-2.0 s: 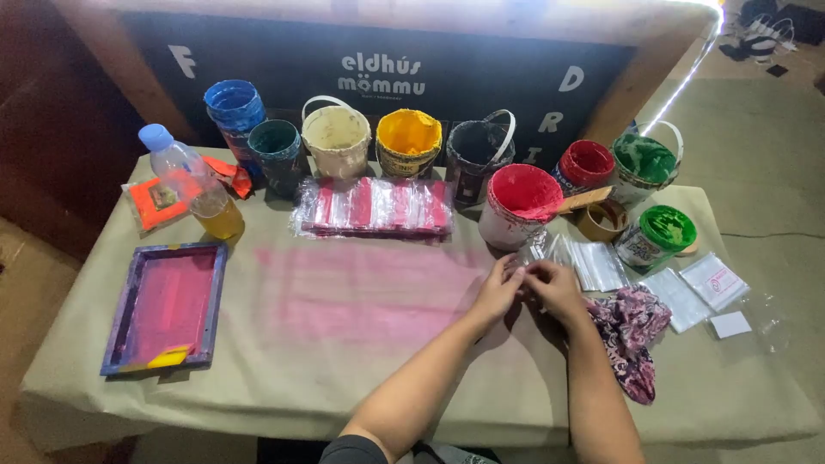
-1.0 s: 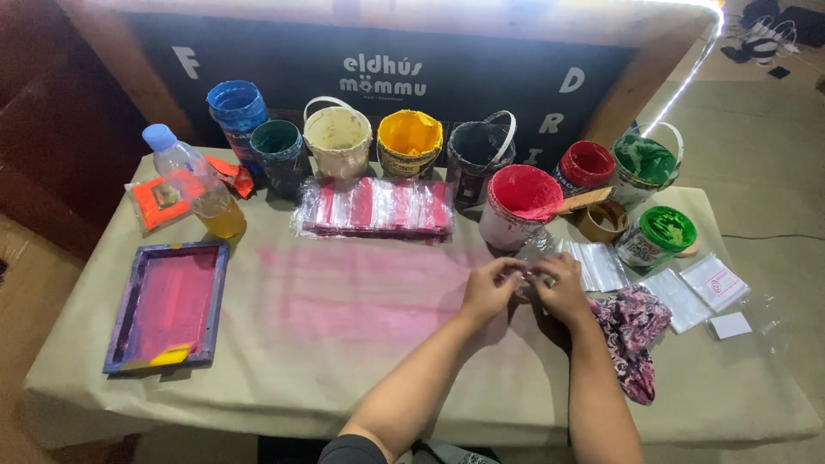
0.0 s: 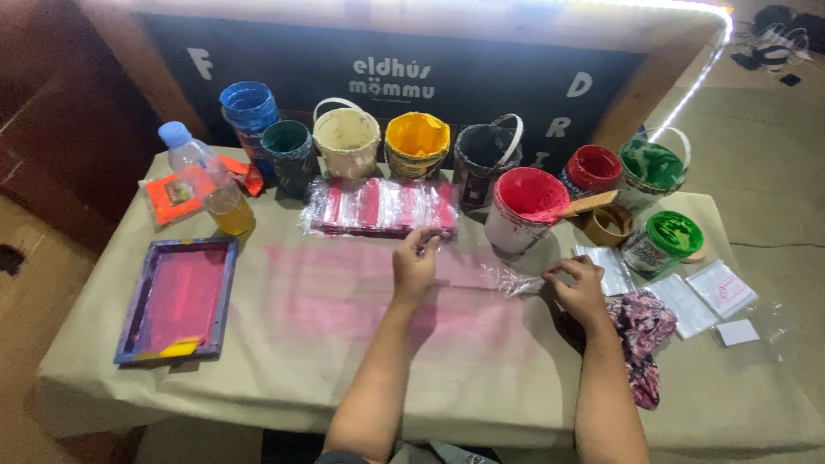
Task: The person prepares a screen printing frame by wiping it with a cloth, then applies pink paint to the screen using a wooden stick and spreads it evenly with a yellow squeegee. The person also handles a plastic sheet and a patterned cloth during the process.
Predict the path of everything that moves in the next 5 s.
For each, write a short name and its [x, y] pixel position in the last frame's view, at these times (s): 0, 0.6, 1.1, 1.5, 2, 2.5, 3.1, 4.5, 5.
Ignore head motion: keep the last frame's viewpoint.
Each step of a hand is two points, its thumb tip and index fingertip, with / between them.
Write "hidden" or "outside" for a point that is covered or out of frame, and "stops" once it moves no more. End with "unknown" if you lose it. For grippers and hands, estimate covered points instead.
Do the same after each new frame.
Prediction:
clear plastic sheet: [487, 273] [387, 277] [375, 273] [368, 278] [366, 280] [360, 281] [362, 279] [357, 282] [355, 282]
left hand: [441, 236]/[443, 229] [301, 247]/[311, 241] [298, 264]/[293, 243] [318, 276]/[313, 256] [290, 268]/[289, 256] [285, 275]/[282, 261] [296, 271]/[297, 259] [276, 274]/[280, 261] [275, 271]/[280, 257]
right hand: [544, 274]/[546, 273] [462, 266]/[459, 268] [446, 260]/[445, 247] [427, 288]/[428, 267] [434, 276]/[435, 260] [429, 287]/[428, 267] [427, 287]/[425, 266] stops

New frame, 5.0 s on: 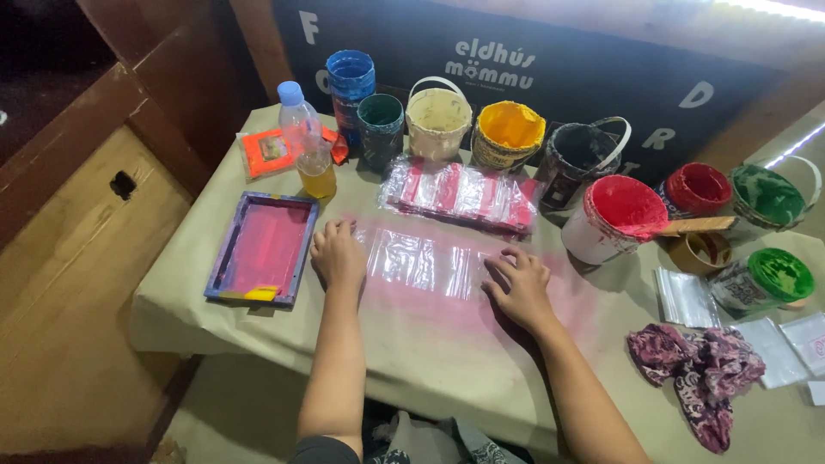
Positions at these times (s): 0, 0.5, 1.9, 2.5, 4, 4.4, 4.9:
clear plastic sheet: [420, 263] [400, 261] [392, 252] stops
small yellow squeegee: [262, 294] [262, 294] [319, 253] [346, 197] [328, 188] [339, 194] [339, 194]
blue screen printing frame: [264, 249] [264, 249] [264, 249] [264, 249] [264, 250] [248, 260] [354, 267]
left hand: [348, 239]/[353, 227] [306, 284]/[311, 264] [311, 270]/[303, 269] [340, 277]/[330, 263] [301, 315]/[250, 279] [249, 315]/[226, 308] [275, 262]/[260, 252]
right hand: [485, 284]/[486, 263] [487, 272]/[481, 258] [323, 263]/[322, 256] [353, 202]/[351, 196] [316, 214]/[312, 202] [312, 202]/[309, 202] [422, 212]/[417, 205]

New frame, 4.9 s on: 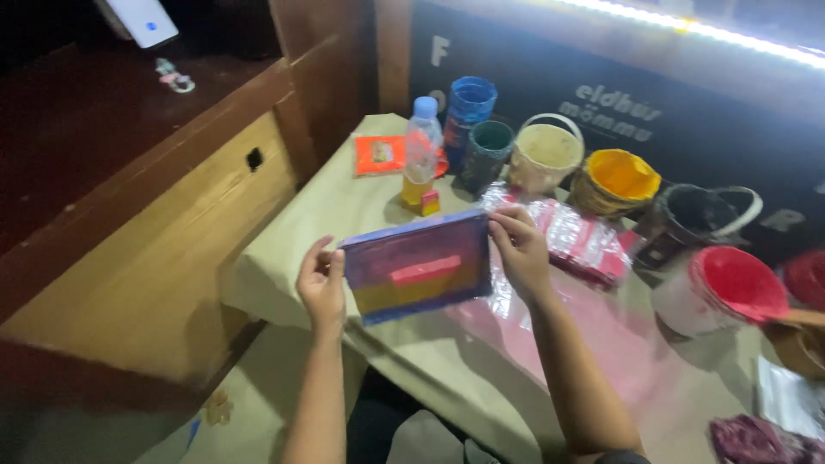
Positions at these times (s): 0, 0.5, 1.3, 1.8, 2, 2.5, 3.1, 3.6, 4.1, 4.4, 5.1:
blue screen printing frame: [418, 267] [567, 278] [553, 283] [550, 283] [553, 283] [560, 291] [577, 302] [572, 305] [579, 306] [587, 307] [588, 309]
purple patterned cloth: [754, 442] [754, 442] [754, 442] [813, 445] [810, 445] [689, 364] [675, 350] [683, 364] [682, 352] stops
left hand: [340, 252]/[328, 240] [512, 219]/[507, 216] [502, 217]/[499, 225] [499, 217]/[498, 226] [499, 218]/[498, 229] [510, 227]/[513, 228] [535, 244]/[528, 250] [535, 242]/[525, 252] [533, 241]/[524, 259] stops
right hand: [491, 222]/[486, 214] [644, 259]/[633, 262] [645, 324]/[642, 322] [679, 376]/[680, 373] [713, 393]/[708, 393] [652, 328]/[648, 328] [551, 293]/[552, 275] [610, 282]/[609, 271] [558, 294]/[551, 271] [537, 292]/[533, 271] [563, 289]/[558, 265]

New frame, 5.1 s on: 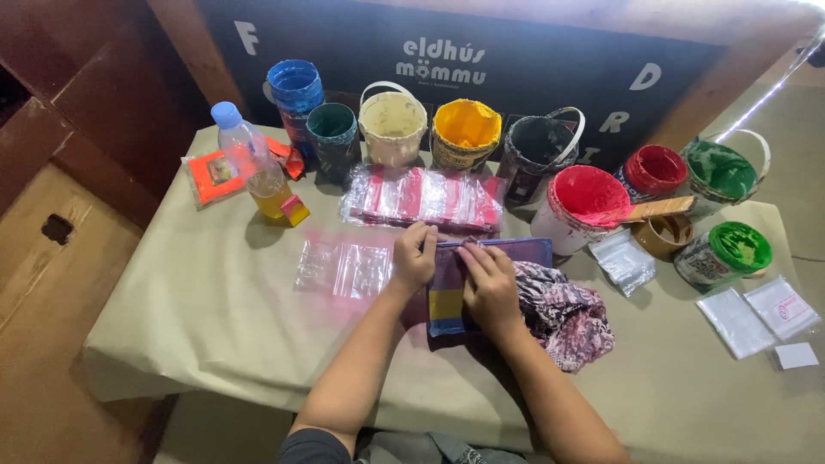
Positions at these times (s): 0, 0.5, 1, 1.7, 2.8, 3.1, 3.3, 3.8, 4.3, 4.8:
right hand: [470, 268]/[459, 248] [472, 270]/[459, 252] [465, 276]/[453, 258] [461, 278]/[449, 265] [451, 290]/[438, 271] [483, 271]/[477, 261] [527, 261]/[520, 255] [501, 262]/[492, 252] [476, 274]/[466, 268] [471, 274]/[457, 260]

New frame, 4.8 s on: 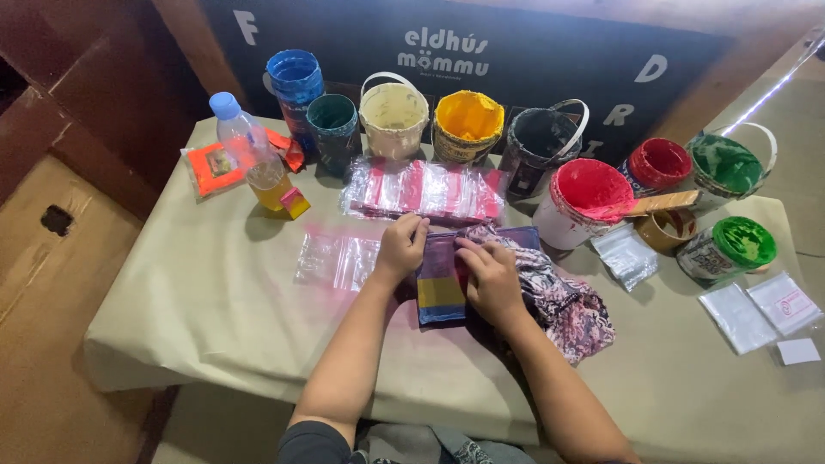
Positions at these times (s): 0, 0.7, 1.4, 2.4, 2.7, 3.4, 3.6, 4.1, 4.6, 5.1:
purple patterned cloth: [557, 296] [560, 300] [556, 305] [539, 299] [540, 300] [541, 303] [541, 303] [546, 301] [533, 309] [538, 317]
right hand: [471, 267]/[456, 253] [485, 264]/[469, 255] [490, 268]/[473, 261] [443, 296]/[427, 290] [447, 294]/[431, 289] [448, 293]/[434, 298] [447, 297]/[430, 298] [458, 281]/[442, 262] [533, 252]/[521, 248] [546, 274]/[521, 263]

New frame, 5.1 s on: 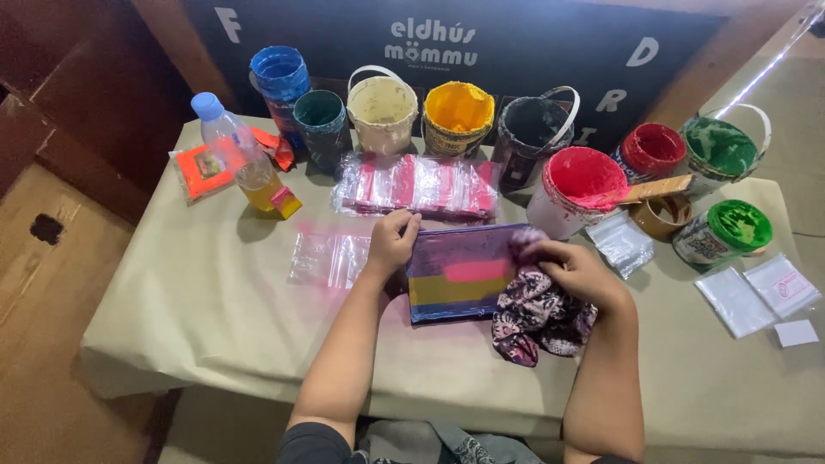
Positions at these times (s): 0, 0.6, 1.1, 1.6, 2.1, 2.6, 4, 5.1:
purple patterned cloth: [538, 307] [532, 307] [527, 306] [541, 292] [531, 291] [530, 292] [542, 296] [531, 288]
right hand: [544, 263]/[519, 254] [528, 272]/[501, 265] [510, 275]/[480, 263] [465, 280]/[444, 264] [425, 303]/[413, 278] [425, 300]/[411, 280] [485, 258]/[471, 247] [436, 280]/[424, 261]

